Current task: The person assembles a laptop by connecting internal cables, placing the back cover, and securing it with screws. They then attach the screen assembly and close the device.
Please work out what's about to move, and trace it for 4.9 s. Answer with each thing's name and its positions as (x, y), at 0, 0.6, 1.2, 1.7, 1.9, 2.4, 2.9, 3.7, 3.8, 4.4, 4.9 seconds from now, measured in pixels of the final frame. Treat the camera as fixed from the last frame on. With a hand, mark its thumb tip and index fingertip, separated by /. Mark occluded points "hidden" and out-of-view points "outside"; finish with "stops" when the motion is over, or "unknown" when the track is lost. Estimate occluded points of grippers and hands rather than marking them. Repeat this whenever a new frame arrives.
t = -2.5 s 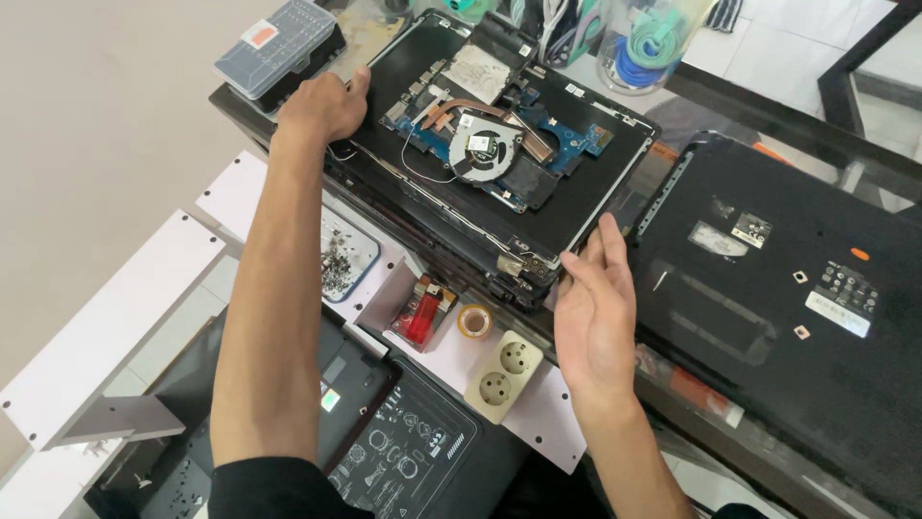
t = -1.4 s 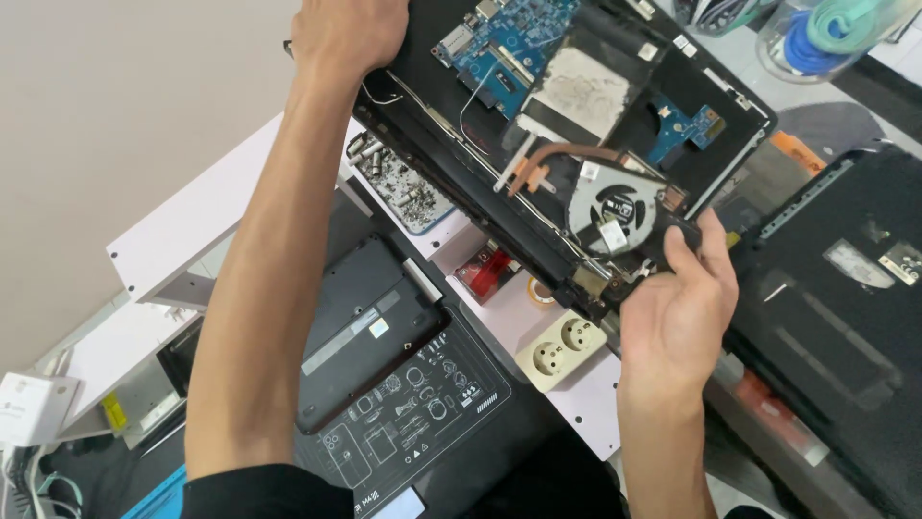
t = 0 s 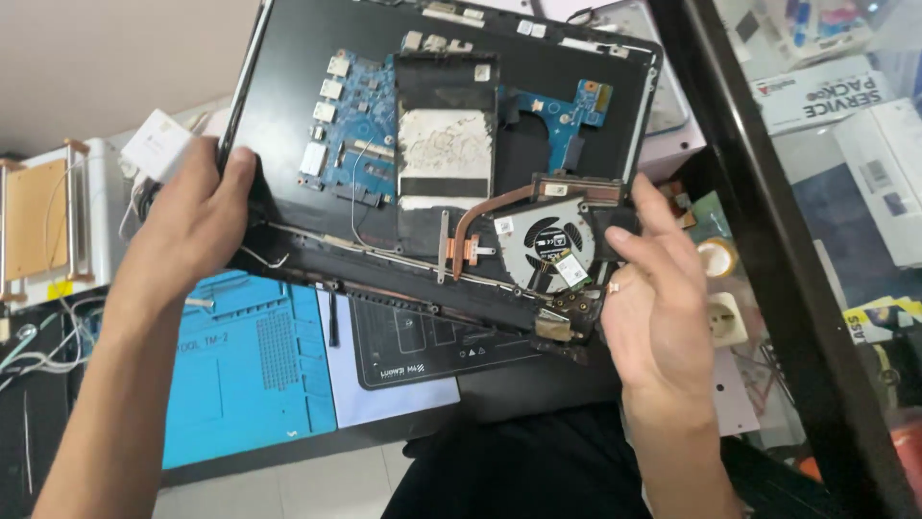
disassembled black laptop with loose circuit boards and fan: (439, 166) (401, 342) (447, 357) (452, 357) (450, 355) (385, 344) (257, 356) (213, 380) (213, 380) (220, 359) (220, 359)
left hand: (245, 151)/(231, 159) (293, 390)/(279, 382) (354, 406)/(338, 396) (360, 398)/(341, 395) (359, 399)/(341, 396) (292, 433)/(290, 420) (250, 479)/(252, 467) (249, 478)/(247, 482) (250, 476)/(251, 481) (233, 468)/(211, 484) (306, 285)/(298, 274)
right hand: (616, 232)/(605, 158) (521, 337)/(516, 296) (562, 353)/(557, 318) (553, 354)/(558, 318) (549, 356)/(556, 318) (475, 312)/(480, 273) (274, 258)/(284, 240) (171, 287)/(194, 278) (171, 288)/(193, 278) (192, 287)/(188, 260) (384, 201)/(380, 176)

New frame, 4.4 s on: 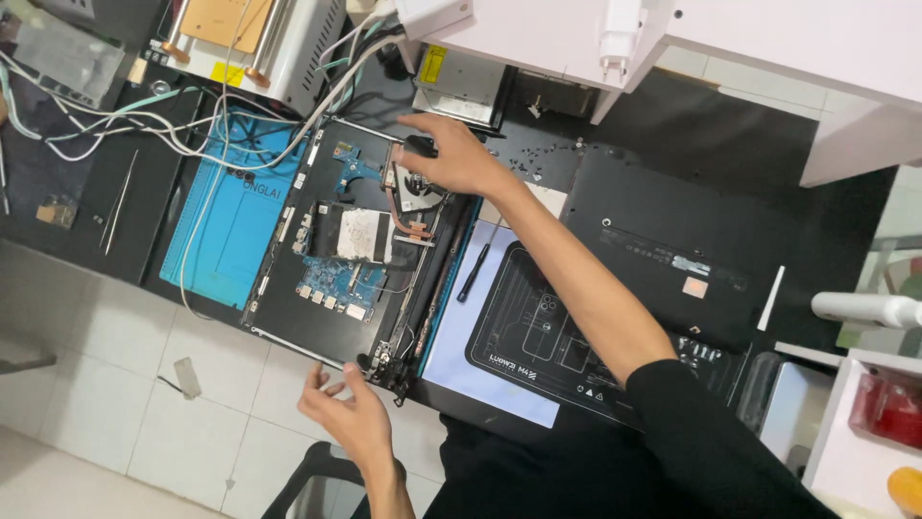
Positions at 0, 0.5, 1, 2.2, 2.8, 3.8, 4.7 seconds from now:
red Acer laptop with black underside: (671, 245) (671, 245) (691, 240) (712, 221) (706, 268) (672, 263) (618, 322)
left hand: (351, 367)/(320, 365) (543, 248)/(536, 226) (627, 213)/(612, 183) (614, 197)/(599, 174) (559, 250)/(599, 206) (574, 236)/(571, 195) (655, 189)/(680, 152)
right hand: (399, 159)/(401, 120) (681, 201)/(696, 168) (790, 265)/(833, 235) (869, 264)/(921, 237) (916, 381)/(886, 372) (806, 333)/(852, 282) (691, 357)/(660, 317)

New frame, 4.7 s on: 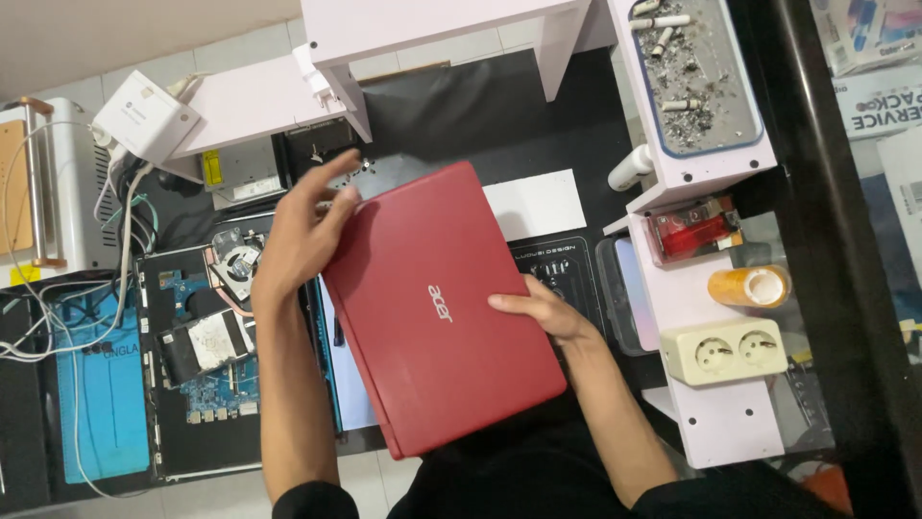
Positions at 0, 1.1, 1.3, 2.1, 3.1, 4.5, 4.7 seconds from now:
red Acer laptop with black underside: (439, 307) (417, 259) (422, 277) (677, 147) outside outside outside
left hand: (360, 204)/(367, 167) (308, 292)/(317, 273) (303, 275)/(313, 258) (437, 54)/(451, 21) outside outside outside
right hand: (494, 303)/(471, 284) (548, 259)/(520, 236) (516, 268)/(508, 239) (762, 280)/(800, 223) outside outside outside

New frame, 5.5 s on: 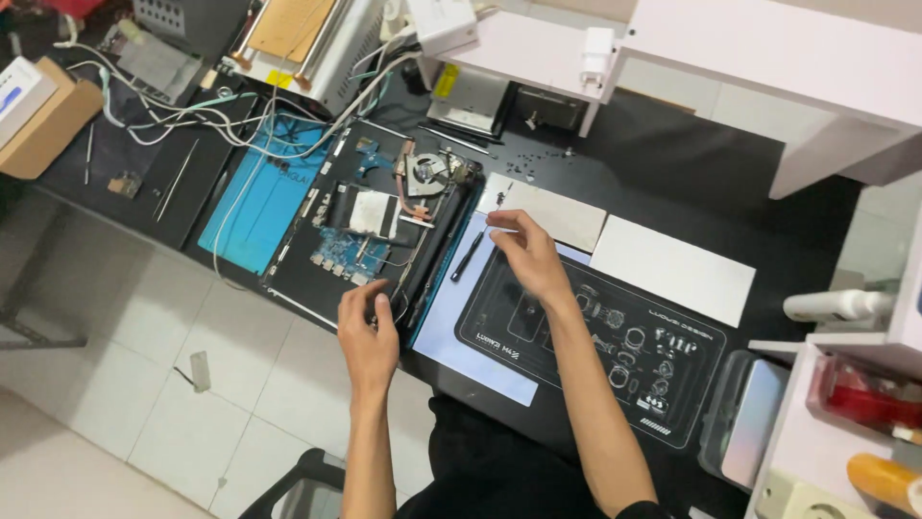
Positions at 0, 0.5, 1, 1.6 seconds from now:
disassembled black laptop with loose circuit boards and fan: (375, 228) (375, 228) (360, 253) (352, 244)
left hand: (381, 294)/(381, 280) (348, 340)/(311, 337) (355, 342)/(318, 338) (359, 331)/(309, 321)
right hand: (496, 231)/(491, 215) (402, 156)/(414, 130) (398, 178)/(408, 150) (407, 177)/(403, 154)

